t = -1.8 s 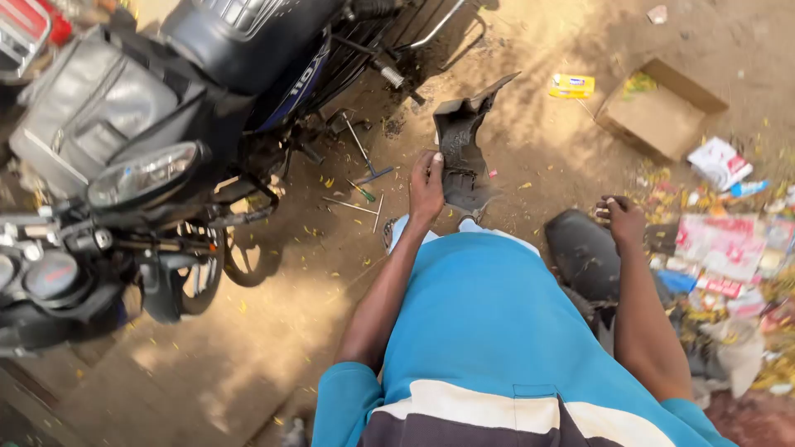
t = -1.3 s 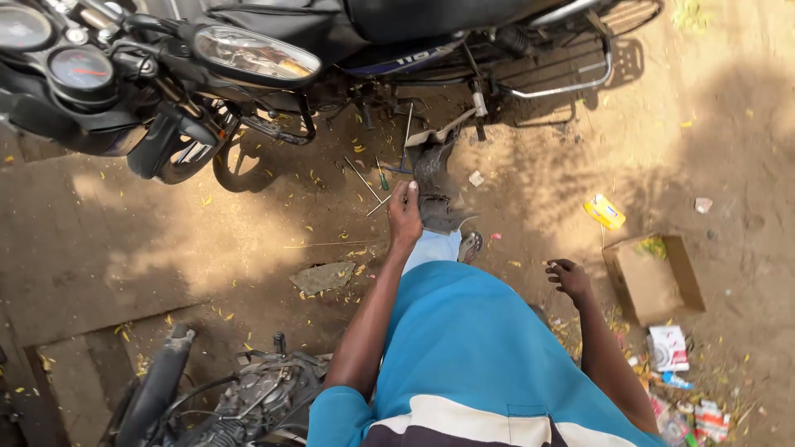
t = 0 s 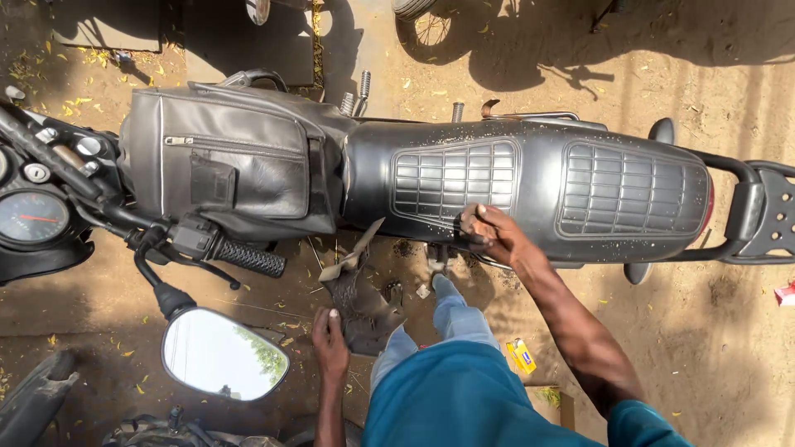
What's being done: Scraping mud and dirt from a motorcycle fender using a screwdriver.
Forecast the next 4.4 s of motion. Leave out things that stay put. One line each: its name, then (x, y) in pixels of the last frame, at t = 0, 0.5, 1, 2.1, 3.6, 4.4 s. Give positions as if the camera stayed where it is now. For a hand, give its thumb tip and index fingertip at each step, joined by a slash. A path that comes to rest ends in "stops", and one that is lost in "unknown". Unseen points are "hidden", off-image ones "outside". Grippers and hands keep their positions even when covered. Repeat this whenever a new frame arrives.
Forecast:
black plastic motorcycle fender cover: (360, 298) (352, 298) (354, 309) (342, 388) outside outside
left hand: (334, 313)/(337, 316) (325, 313)/(332, 318) (329, 324)/(335, 332) (328, 421)/(335, 413) outside outside
right hand: (478, 206)/(468, 219) (491, 202)/(473, 217) (482, 199)/(470, 216) (460, 202)/(451, 221) (408, 295)/(407, 296) (379, 338)/(383, 333)

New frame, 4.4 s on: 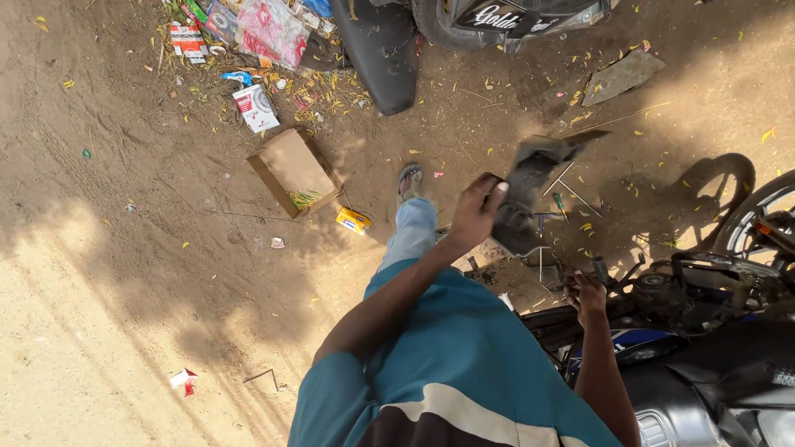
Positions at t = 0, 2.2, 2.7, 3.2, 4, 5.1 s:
black plastic motorcycle fender cover: (532, 186) (194, 63) outside (536, 64) (771, 115) (789, 158)
dirty brown rag: hidden outside outside (734, 61) outside outside
left hand: (504, 185)/(503, 187) (167, 78)/(187, 87) (220, 1)/(241, 7) (497, 50)/(495, 50) (779, 91)/(759, 100) outside
right hand: (576, 271)/(570, 272) outside outside (773, 94)/(753, 105) outside outside

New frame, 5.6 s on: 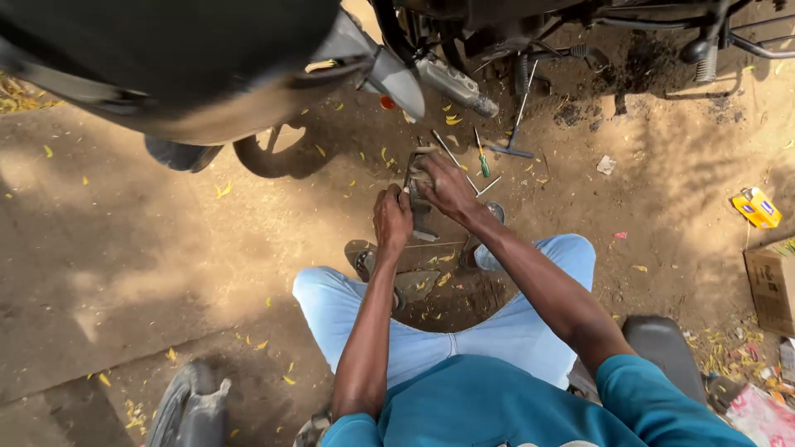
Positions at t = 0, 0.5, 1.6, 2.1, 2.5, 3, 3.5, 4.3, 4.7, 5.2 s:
black plastic motorcycle fender cover: (420, 199) (412, 147) (412, 126) (411, 119) (402, 120) (402, 119) (382, 115) (389, 124) (385, 117) (388, 117)
dirty brown rag: (422, 174) (428, 151) (412, 163) (401, 157) (391, 158) (398, 161) (420, 171) (395, 171) (395, 171) hidden
green-handled screwdriver: (481, 155) (481, 155) (481, 155) (481, 155) (481, 155) (481, 155) (481, 155) (481, 155) (479, 148) (463, 153)
left hand: (401, 187)/(397, 185) (400, 150)/(397, 148) (387, 132)/(394, 132) (411, 161)/(390, 130) (408, 162)/(387, 126) (386, 140)/(370, 118) (360, 129)/(347, 115) (348, 138)/(363, 123) (370, 151)/(362, 139) (391, 151)/(370, 134)
right hand: (419, 184)/(419, 164) (416, 153)/(415, 135) (402, 145)/(414, 129) (411, 127)/(414, 132) (407, 131)/(410, 136) (429, 133)/(435, 130) (440, 158)/(441, 156) (483, 162)/(485, 154) (490, 157)/(492, 151) (470, 156)/(471, 150)

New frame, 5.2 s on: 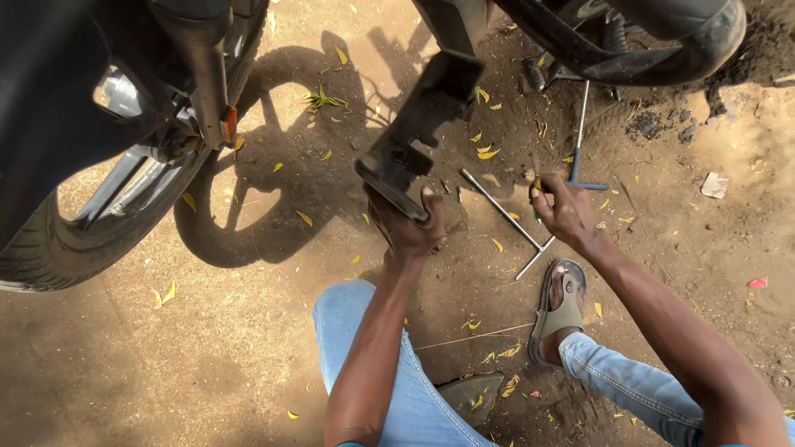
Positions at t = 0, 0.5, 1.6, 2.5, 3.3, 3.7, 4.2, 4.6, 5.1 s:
black plastic motorcycle fender cover: (417, 130) (422, 134) (402, 123) (405, 125) (419, 124) (419, 122) (424, 115) (428, 128) (421, 148)
green-handled screwdriver: (538, 185) hidden (398, 191) (429, 171) (494, 160) (457, 167) (465, 156) hidden hidden
left hand: (428, 192)/(387, 166) (422, 195)/(392, 174) (401, 182)/(380, 169) (402, 184)/(359, 174) (412, 180)/(378, 159) (407, 180)/(374, 153) (416, 176)/(380, 150) (410, 180)/(392, 165) (414, 193)/(411, 188)
right hand: (541, 190)/(540, 182) (506, 222)/(467, 195) (460, 229)/(430, 196) (456, 197)/(434, 165) (464, 181)/(449, 155) (438, 188)/(440, 159) (457, 182)/(446, 153) (533, 182)/(533, 164) (544, 211)/(535, 175)

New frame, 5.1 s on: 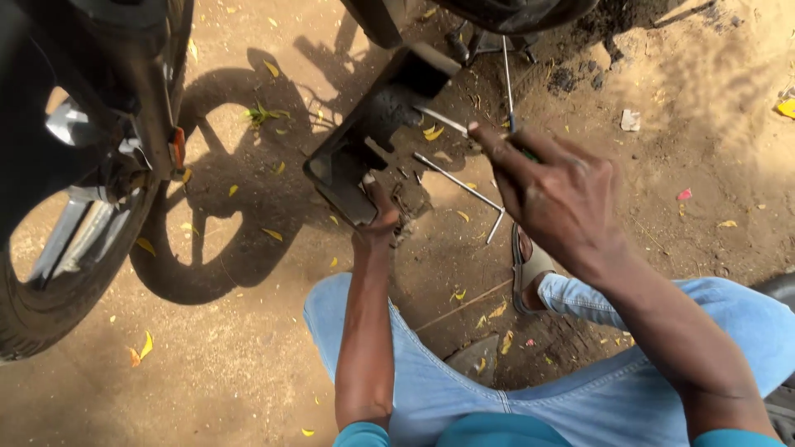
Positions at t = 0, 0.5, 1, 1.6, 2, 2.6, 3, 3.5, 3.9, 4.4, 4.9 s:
black plastic motorcycle fender cover: (370, 130) (366, 124) (361, 124) (359, 128) (361, 124) (351, 128) (342, 133) (336, 130) (346, 133) (370, 131) (365, 126)
green-handled screwdriver: (472, 133) (469, 117) (471, 112) (452, 126) (449, 118) (437, 140) (423, 137) (439, 118) (430, 89) (465, 97) (438, 85)
left hand: (374, 175)/(370, 171) (365, 195)/(361, 191) (362, 188)/(358, 184) (357, 179)/(355, 174) (359, 181)/(357, 176) (361, 196)/(357, 188) (367, 186)/(356, 181) (364, 188)/(366, 178) (363, 198)/(355, 195) (372, 175)/(349, 169) (363, 168)/(321, 159)
right hand: (496, 148)/(480, 119) (484, 159)/(466, 126) (489, 144)/(471, 117) (469, 152)/(453, 132) (457, 148)/(443, 123) (461, 156)/(454, 143) (454, 159)/(449, 145) (470, 146)/(470, 138) (458, 124)/(479, 145) (516, 108)/(480, 85) (492, 116)/(461, 86)

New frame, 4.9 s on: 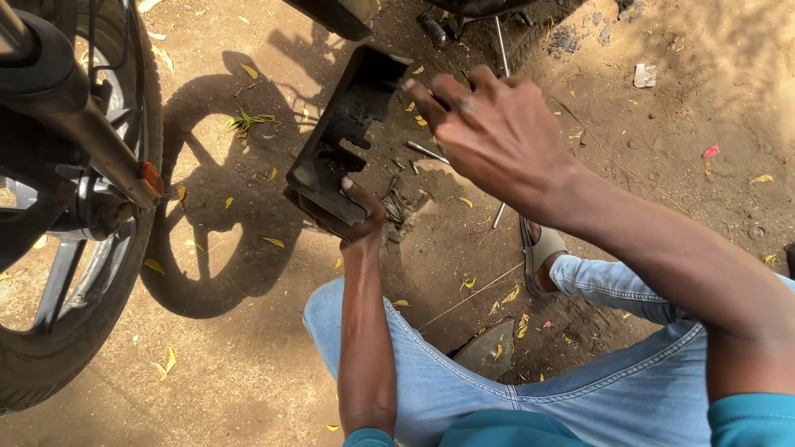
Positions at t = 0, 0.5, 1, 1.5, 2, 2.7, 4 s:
black plastic motorcycle fender cover: (342, 134) (340, 138) (347, 143) (337, 147) (332, 141) (329, 129) (344, 114)
green-handled screwdriver: (407, 87) (406, 85) (426, 100) (411, 97) (419, 103) (390, 125) (387, 122)
left hand: (346, 179)/(300, 175) (347, 178)/(309, 163) (348, 187)/(328, 183) (338, 193)/(325, 192) (342, 188)/(315, 184) (335, 174)/(283, 183) (350, 162)/(312, 155)
right hand: (471, 115)/(433, 83) (450, 117)/(442, 90) (462, 142)/(452, 111) (467, 137)/(475, 129) (462, 135)/(416, 105) (428, 152)/(399, 120) (403, 148)/(379, 123)

